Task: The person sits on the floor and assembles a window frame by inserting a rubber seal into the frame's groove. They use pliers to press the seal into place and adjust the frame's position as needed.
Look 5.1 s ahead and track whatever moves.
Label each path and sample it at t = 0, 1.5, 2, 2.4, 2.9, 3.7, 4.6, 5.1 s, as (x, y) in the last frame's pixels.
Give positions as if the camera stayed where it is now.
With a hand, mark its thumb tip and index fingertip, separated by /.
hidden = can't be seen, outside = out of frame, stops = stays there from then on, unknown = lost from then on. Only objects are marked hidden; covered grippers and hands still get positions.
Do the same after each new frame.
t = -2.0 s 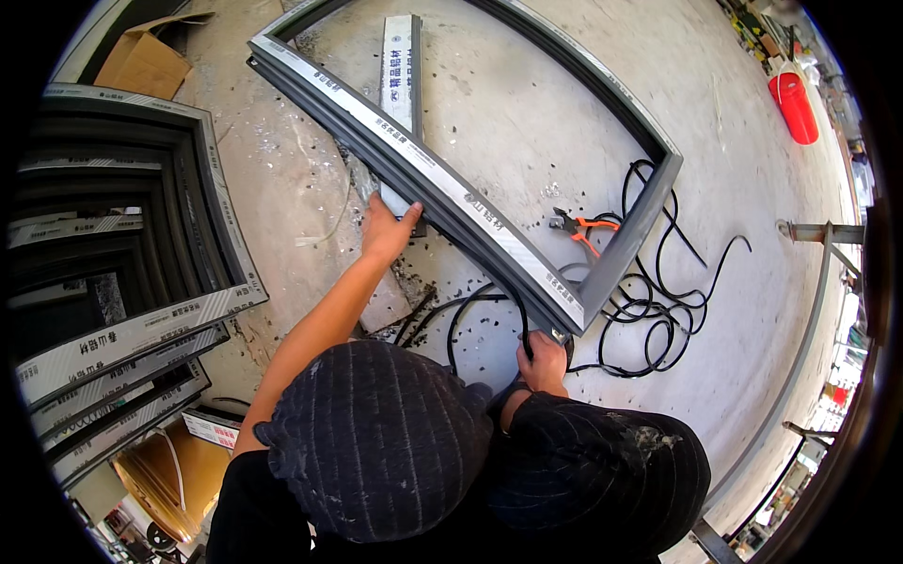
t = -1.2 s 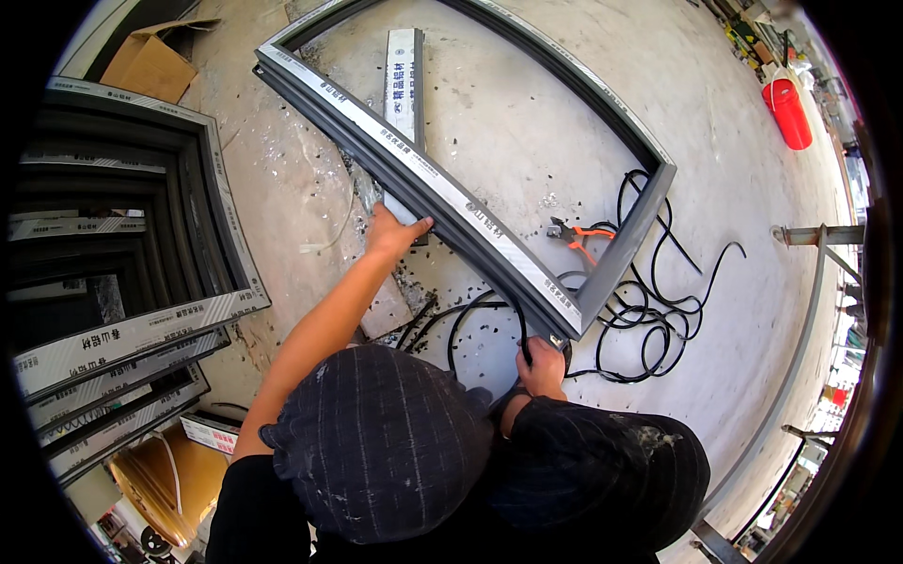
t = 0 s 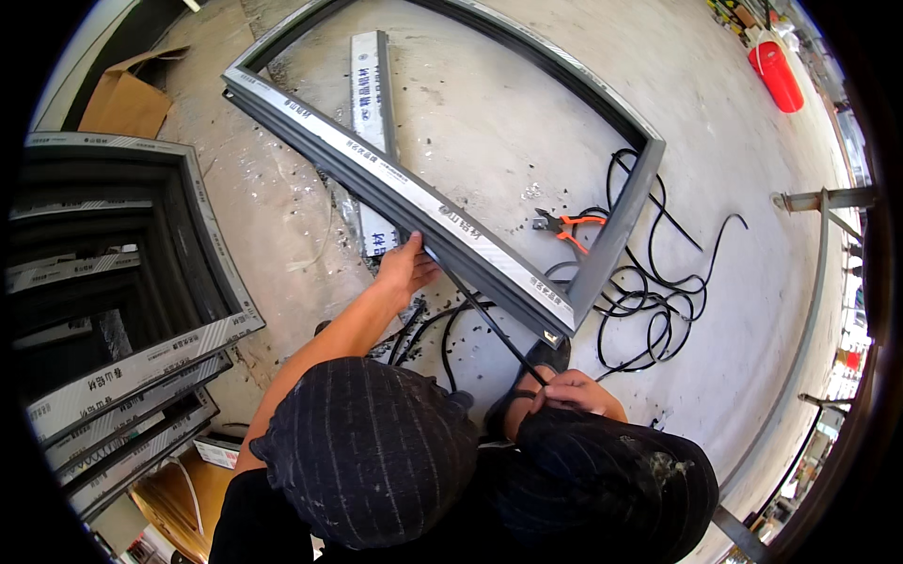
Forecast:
dark aluminium window frame: (451, 145) (451, 145) (451, 145) (451, 145) (451, 145) (412, 123) (383, 96) (398, 105)
long black rubber seal strip: (638, 303) (633, 295) (630, 289) (634, 294) (625, 295) (612, 285) (577, 285) (600, 286)
left hand: (415, 232)/(427, 247) (370, 217)/(371, 220) (373, 219)/(350, 192) (379, 224)/(366, 196) (365, 254)/(361, 240) (361, 183)/(342, 170) (320, 204)/(332, 209) (319, 198)/(325, 205)
right hand: (549, 387)/(536, 400) (554, 355)/(548, 374) (530, 357)/(528, 374) (511, 364)/(512, 380) (576, 303)/(579, 292) (521, 284)/(529, 279) (456, 278)/(445, 246) (463, 360)/(453, 349)

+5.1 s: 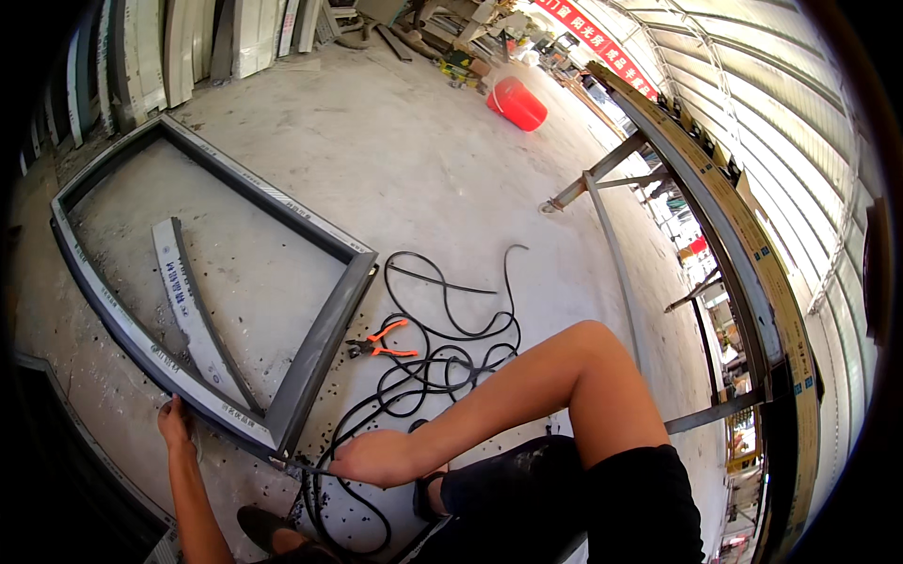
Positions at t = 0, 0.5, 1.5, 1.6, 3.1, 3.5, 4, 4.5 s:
long black rubber seal strip: (430, 369) (420, 364) (404, 390) (404, 390) (385, 388) (378, 387) (403, 394) (432, 391)
left hand: (173, 392)/(179, 397) (168, 389)/(173, 400) (203, 407)/(211, 407) (204, 408)/(213, 408) (130, 346)/(140, 350) (119, 327)/(127, 332) (195, 405)/(203, 409) (247, 458)/(257, 458)
right hand: (365, 476)/(351, 472) (257, 502)/(242, 508) (356, 469)/(348, 472) (357, 469)/(349, 472) (356, 454)/(354, 457) (362, 454)/(361, 457) (385, 470)/(377, 463) (378, 341)/(378, 329)

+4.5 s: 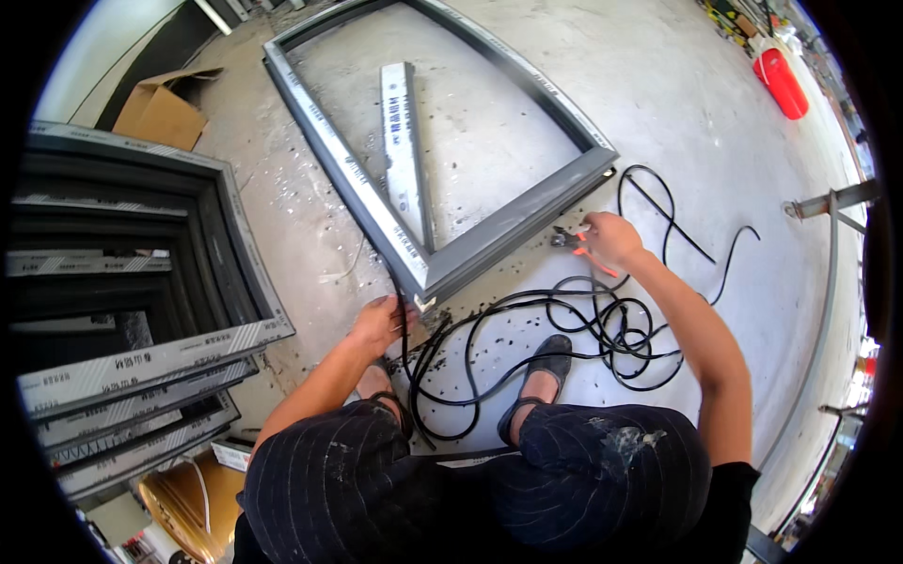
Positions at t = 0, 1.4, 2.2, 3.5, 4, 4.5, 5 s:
long black rubber seal strip: (607, 321) (582, 307) (578, 309) (575, 309) (580, 310) (602, 319) (593, 325)
orange-handled pliers: (580, 244) (470, 329) (457, 328) (454, 326) (481, 327) (569, 289) (555, 294)
left hand: (394, 295)/(403, 300) (423, 322)/(433, 333) (417, 325)/(417, 331) (416, 326)/(415, 329) (415, 328)/(414, 329) (427, 325)/(432, 329) (414, 300)/(417, 306)
right hand: (582, 243)/(587, 232) (482, 347)/(482, 329) (465, 345)/(464, 327) (462, 340)/(460, 322) (496, 334)/(499, 322) (514, 318)/(520, 298) (449, 351)/(444, 345)

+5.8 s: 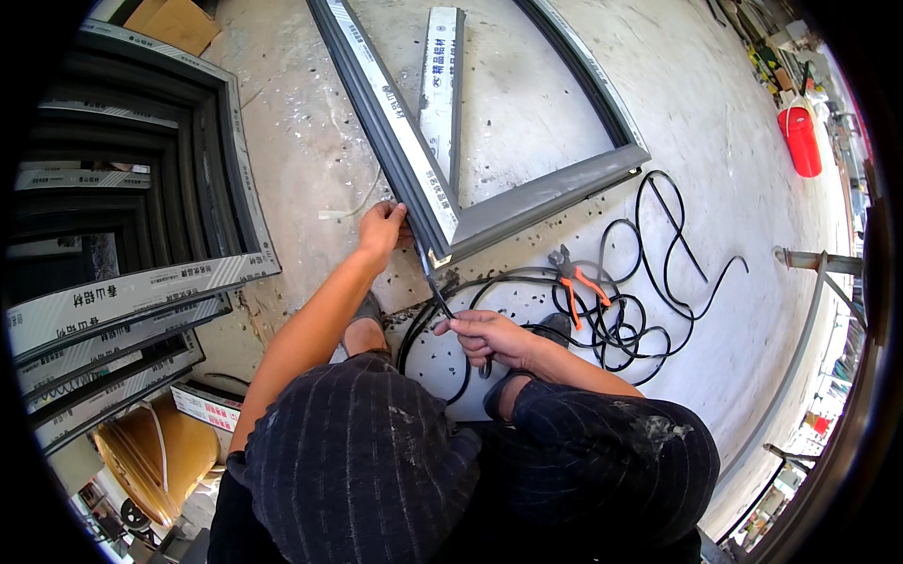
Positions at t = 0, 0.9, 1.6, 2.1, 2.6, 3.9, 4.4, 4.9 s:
left hand: (404, 205)/(405, 216) (421, 241)/(423, 246) (431, 258)/(432, 263) (434, 263)/(434, 268) (433, 264)/(437, 270) (442, 273)/(442, 278) stops
right hand: (454, 321)/(440, 333) (456, 318)/(443, 330) (463, 312)/(452, 326) (465, 308)/(455, 323) (466, 302)/(460, 315) (476, 278)/(468, 285) stops

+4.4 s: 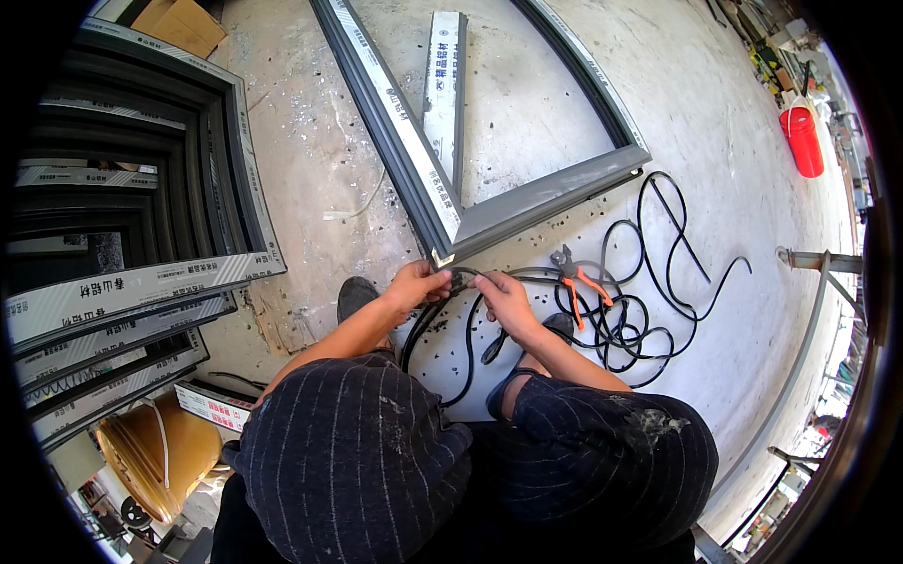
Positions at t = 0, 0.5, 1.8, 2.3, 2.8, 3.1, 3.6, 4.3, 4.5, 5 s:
left hand: (448, 272)/(448, 278) (450, 269)/(448, 276) (434, 265)/(427, 274) (434, 266)/(427, 275) (428, 261)/(426, 275) (426, 259)/(423, 272) (445, 271)/(435, 284) (446, 278)/(442, 280) stops
right hand: (478, 279)/(470, 287) (476, 279)/(469, 290) (472, 299)/(473, 286) (472, 296)/(468, 282) (472, 290)/(471, 285) (471, 288)/(471, 285) (466, 280)/(471, 278) stops

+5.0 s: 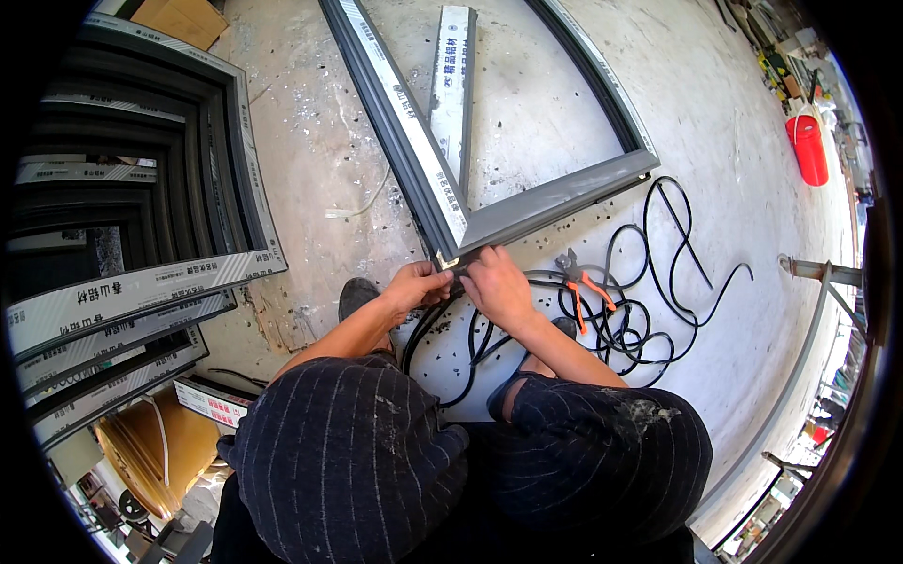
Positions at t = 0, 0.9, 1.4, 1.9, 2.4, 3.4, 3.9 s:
long black rubber seal strip: (612, 324) (612, 325) (613, 326) (613, 330) (612, 328) (619, 315) (620, 290)
left hand: (448, 273)/(448, 280) (449, 272)/(448, 281) (446, 273)/(444, 282) (435, 286)/(433, 294) (446, 270)/(445, 282) (452, 266)/(450, 276) (441, 269)/(445, 282)
right hand: (466, 281)/(476, 278) (468, 282)/(477, 278) (469, 283)/(476, 275) (470, 284)/(479, 278) (471, 282)/(479, 276) (536, 256)/(538, 249) (583, 170)/(600, 169)

